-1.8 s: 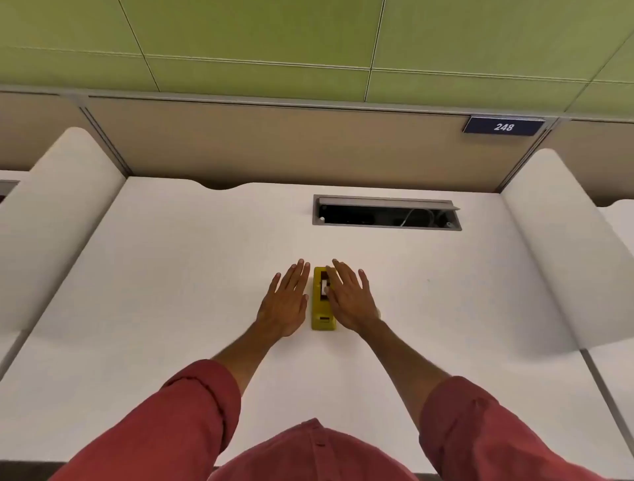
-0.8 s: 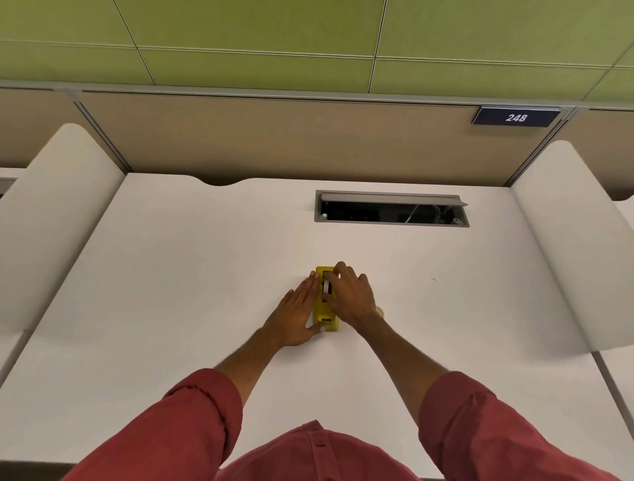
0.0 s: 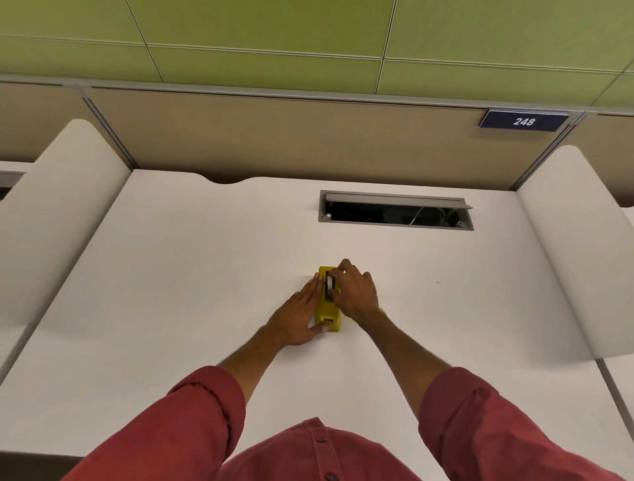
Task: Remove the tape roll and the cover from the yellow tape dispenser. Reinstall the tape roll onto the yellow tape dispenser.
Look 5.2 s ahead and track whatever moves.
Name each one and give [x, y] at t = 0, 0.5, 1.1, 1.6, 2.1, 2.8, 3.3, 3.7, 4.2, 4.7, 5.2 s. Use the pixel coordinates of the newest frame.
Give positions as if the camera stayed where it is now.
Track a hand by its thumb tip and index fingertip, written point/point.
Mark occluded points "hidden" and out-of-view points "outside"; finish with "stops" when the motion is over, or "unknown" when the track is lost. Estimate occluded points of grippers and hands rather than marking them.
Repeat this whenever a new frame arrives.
small white tape roll: [330, 283] [330, 279] [327, 276] [328, 280] [325, 279] [298, 273] [265, 279] stops
black plastic spindle: hidden [335, 279] [327, 276] [327, 279] [324, 278] [325, 278] [320, 274] [316, 267] [313, 270] [326, 278] [336, 290]
left hand: [331, 325]/[319, 277] [332, 322]/[319, 276] [324, 292]/[321, 262] [326, 287]/[325, 273] [325, 288]/[323, 267] [305, 283]/[297, 265] [269, 289]/[265, 273] [263, 290]/[261, 275] [264, 291]/[258, 270] [310, 299]/[309, 268] [335, 296]/[336, 285]
right hand: [334, 288]/[333, 279] [333, 285]/[333, 276] [330, 286]/[332, 272] [329, 285]/[327, 271] [334, 289]/[326, 273] [329, 290]/[326, 276] [321, 283]/[321, 272] [318, 275]/[319, 265] [314, 278]/[314, 267] [328, 289]/[327, 274] [340, 294]/[346, 280]

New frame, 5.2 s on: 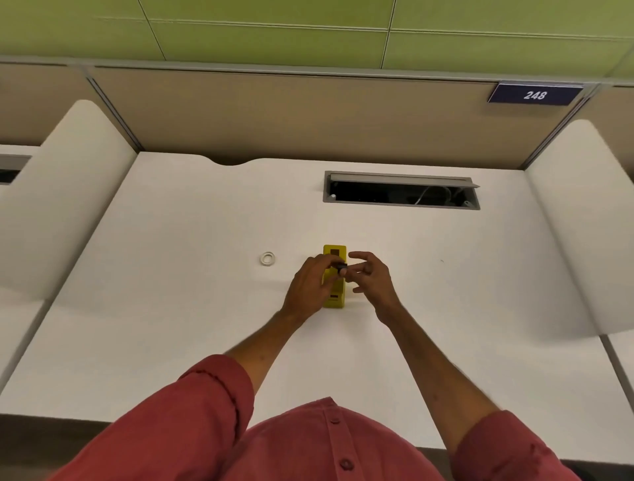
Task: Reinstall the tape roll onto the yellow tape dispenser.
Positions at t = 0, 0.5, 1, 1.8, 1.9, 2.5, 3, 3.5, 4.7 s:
clear tape roll: [384, 291] [384, 291] [380, 293] [358, 274] [355, 273] [349, 271] [348, 270] [346, 270] [336, 258]
left hand: [340, 272]/[341, 261] [348, 271]/[350, 254] [345, 268]/[346, 255] [339, 265]/[341, 254] [337, 266]/[342, 254] [339, 271]/[342, 257] [335, 270]/[341, 260] [338, 270]/[341, 264] [327, 261]/[325, 250]
right hand: [344, 269]/[350, 257] [385, 297]/[387, 282] [373, 306]/[383, 288] [355, 280]/[360, 267] [352, 281]/[357, 268] [344, 282]/[355, 265] [343, 279]/[354, 264] [342, 281]/[351, 265] [334, 265]/[338, 249]

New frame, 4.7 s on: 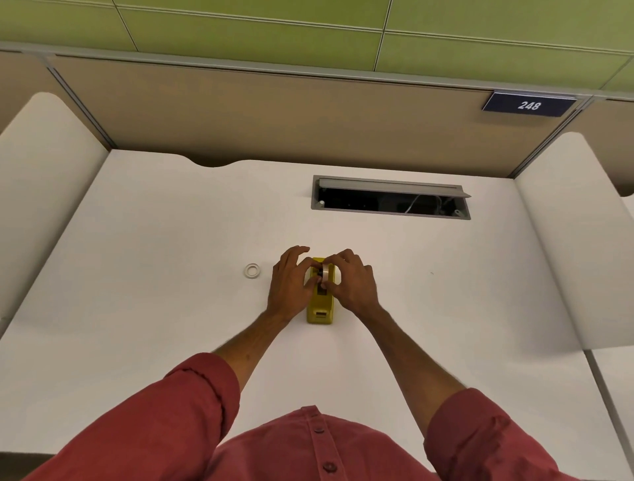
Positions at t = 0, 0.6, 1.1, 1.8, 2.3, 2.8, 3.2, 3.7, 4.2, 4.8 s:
left hand: [316, 275]/[314, 264] [317, 279]/[315, 265] [315, 280]/[315, 268] [314, 281]/[315, 267] [318, 287]/[319, 268] [321, 289]/[319, 268] [315, 288]/[317, 269] [325, 287]/[318, 267] stops
right hand: [323, 281]/[327, 264] [322, 282]/[326, 265] [321, 286]/[326, 268] [326, 283]/[329, 270] [327, 279]/[330, 279] [328, 278]/[331, 281] [326, 277]/[329, 282] [328, 276]/[326, 279] [329, 275]/[330, 282] [330, 275]/[327, 278]

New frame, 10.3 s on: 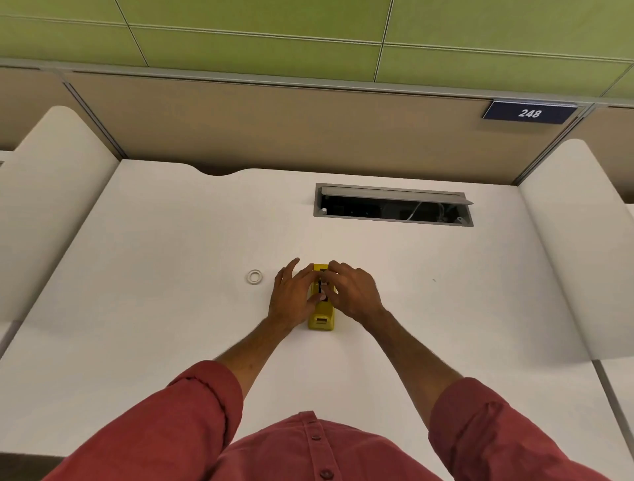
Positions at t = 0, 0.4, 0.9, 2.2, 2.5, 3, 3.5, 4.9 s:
left hand: [324, 292]/[319, 272] [325, 292]/[318, 274] [325, 292]/[319, 273] [323, 290]/[319, 275] [322, 293]/[318, 273] [323, 290]/[319, 272] [324, 295]/[322, 275] [306, 296]/[320, 272]
right hand: [327, 286]/[325, 281] [332, 286]/[329, 283] [331, 284]/[329, 283] [329, 287]/[330, 281] [329, 279]/[330, 276] [329, 283]/[329, 276] [345, 287]/[339, 298] [325, 298]/[324, 300]

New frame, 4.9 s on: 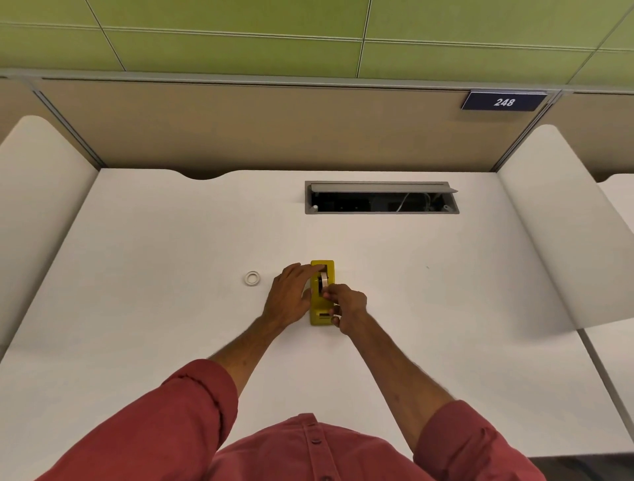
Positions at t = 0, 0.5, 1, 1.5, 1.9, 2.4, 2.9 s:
left hand: [306, 292]/[318, 268] [313, 311]/[316, 271] [320, 324]/[313, 271] stops
right hand: [326, 292]/[325, 294] [323, 294]/[324, 295] [319, 295]/[328, 298] [321, 301]/[327, 304] [326, 314]/[328, 318] [330, 330]/[328, 334] [329, 329]/[326, 332]

